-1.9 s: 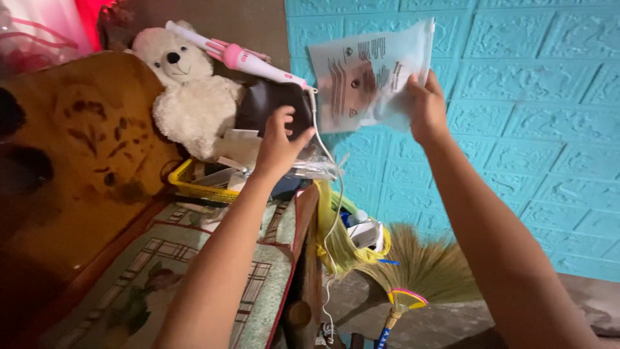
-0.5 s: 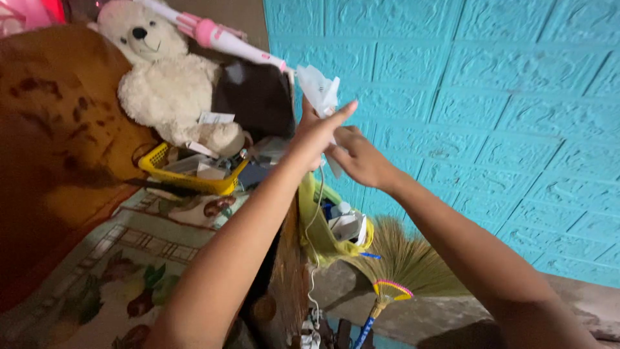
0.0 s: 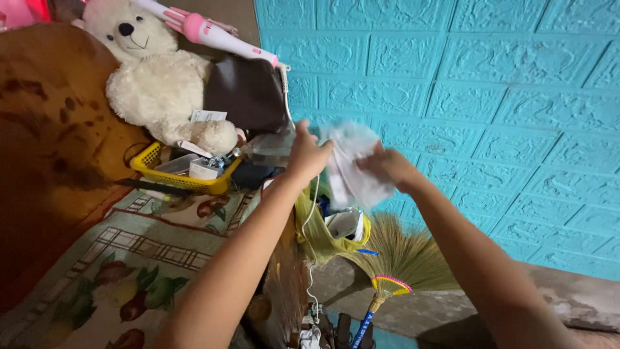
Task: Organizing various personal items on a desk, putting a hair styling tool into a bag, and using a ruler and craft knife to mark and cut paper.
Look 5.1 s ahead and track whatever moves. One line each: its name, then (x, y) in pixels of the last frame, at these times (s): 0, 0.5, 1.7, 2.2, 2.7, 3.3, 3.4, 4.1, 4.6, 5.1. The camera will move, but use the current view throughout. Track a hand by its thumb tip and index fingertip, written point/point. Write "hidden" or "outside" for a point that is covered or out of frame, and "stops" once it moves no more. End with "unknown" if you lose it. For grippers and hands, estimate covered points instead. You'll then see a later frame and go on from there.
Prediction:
translucent plastic zip bag: (353, 165) (320, 190) (332, 206) stops
pink and white hair curler: (203, 31) (203, 31) (203, 31) (196, 25) (209, 12) (281, 29) (295, 62) (515, 195) outside outside
left hand: (330, 141)/(308, 123) (296, 112)/(296, 109) (220, 125)/(218, 110) (212, 136)/(214, 127) (250, 137)/(254, 129) (314, 86)/(309, 88) (341, 98)/(335, 100) (424, 188)/(453, 166) (572, 302)/(573, 278) (603, 296)/(601, 299)
right hand: (358, 162)/(361, 167) (327, 203)/(325, 194) (257, 89)/(278, 66) (259, 59)/(275, 57) (279, 45)/(290, 45) (342, 129)/(332, 124) (352, 160)/(342, 161) (496, 251)/(495, 243) (600, 309)/(576, 306) outside

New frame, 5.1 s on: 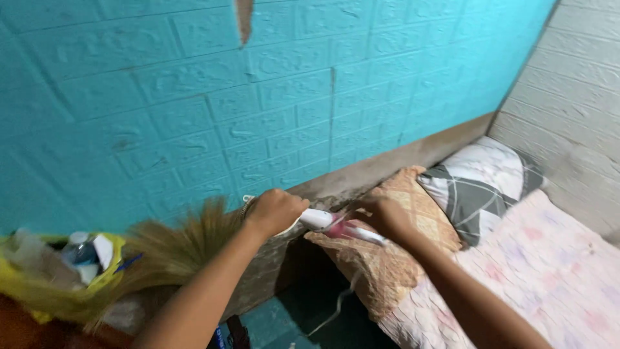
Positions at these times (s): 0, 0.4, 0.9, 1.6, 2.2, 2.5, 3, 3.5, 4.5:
pink and white hair curler: (329, 224) (355, 253) (314, 222) (320, 262) (299, 281) (288, 201) (296, 302) (283, 209) outside
left hand: (295, 205)/(295, 207) (309, 234)/(312, 226) (288, 221)/(288, 220) (282, 266)/(299, 249) (267, 276)/(293, 253) (273, 234)/(269, 192) (261, 282)/(288, 266) (266, 236)/(270, 197) outside
right hand: (353, 212)/(348, 207) (372, 220)/(362, 218) (327, 221)/(326, 221) (308, 259)/(301, 256) (328, 237)/(327, 236) (282, 277)/(287, 269) (334, 229)/(325, 225) (347, 265)/(335, 253) outside

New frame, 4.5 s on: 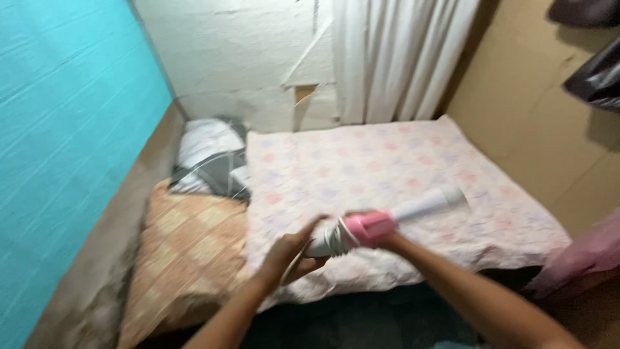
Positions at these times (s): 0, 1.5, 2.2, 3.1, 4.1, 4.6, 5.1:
pink and white hair curler: (360, 231) outside outside outside outside outside hidden
left hand: (329, 262)/(333, 222) outside outside outside outside outside outside
right hand: (345, 231)/(340, 230) outside outside outside outside outside outside

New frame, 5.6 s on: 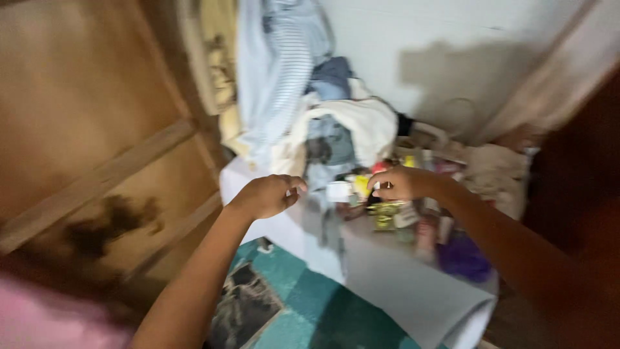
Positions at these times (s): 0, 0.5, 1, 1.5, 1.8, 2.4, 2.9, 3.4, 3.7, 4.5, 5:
dark brown leather pouch: hidden hidden outside outside outside outside outside outside (609, 64) (456, 147) (436, 148)
left hand: (296, 199)/(303, 191) (367, 158)/(380, 147) (497, 162)/(510, 155) outside outside outside outside outside (599, 66)/(548, 72) (424, 128)/(410, 134) (433, 148)/(427, 142)
right hand: (376, 196)/(370, 192) (454, 171)/(450, 156) (619, 226)/(616, 202) outside outside outside outside outside outside (448, 162)/(467, 155) (432, 167)/(450, 152)

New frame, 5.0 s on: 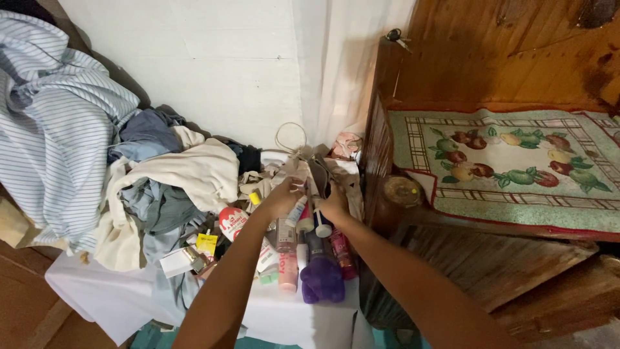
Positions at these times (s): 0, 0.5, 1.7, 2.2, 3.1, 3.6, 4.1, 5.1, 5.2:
dark brown leather pouch: (319, 177) (333, 172) hidden hidden hidden hidden hidden hidden hidden
left hand: (304, 190)/(301, 182) (314, 207)/(313, 192) outside outside outside unknown
right hand: (320, 199)/(333, 178) (319, 209)/(318, 203) outside outside outside outside outside unknown

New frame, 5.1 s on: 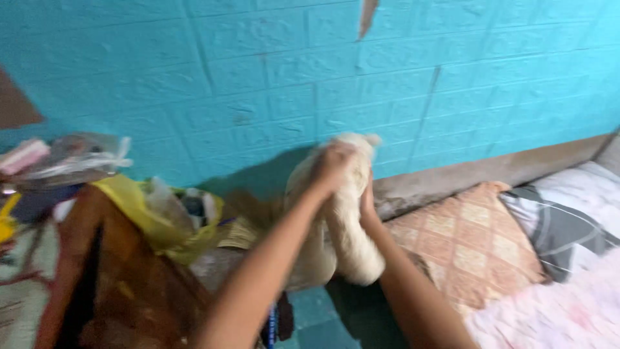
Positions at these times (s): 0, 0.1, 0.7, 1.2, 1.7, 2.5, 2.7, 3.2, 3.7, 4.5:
white teddy bear: (334, 208) (349, 186) (372, 210) (354, 202) (348, 201) (348, 225) (340, 226) (304, 266) (288, 310) outside
left hand: (347, 146)/(346, 143) (338, 141)/(338, 140) (375, 165)/(370, 163) (360, 178)/(348, 178) (352, 195)/(338, 189) (300, 180)/(298, 173) (301, 188)/(300, 183) (292, 258)/(266, 219) (267, 272)/(247, 257) outside
right hand: (371, 168)/(351, 165) (405, 170)/(379, 170) (418, 189)/(400, 193) (378, 217)/(372, 210) (383, 197)/(380, 175) (370, 219)/(365, 208) (358, 225)/(352, 204) (319, 217)/(299, 204) (289, 261)/(250, 240) outside

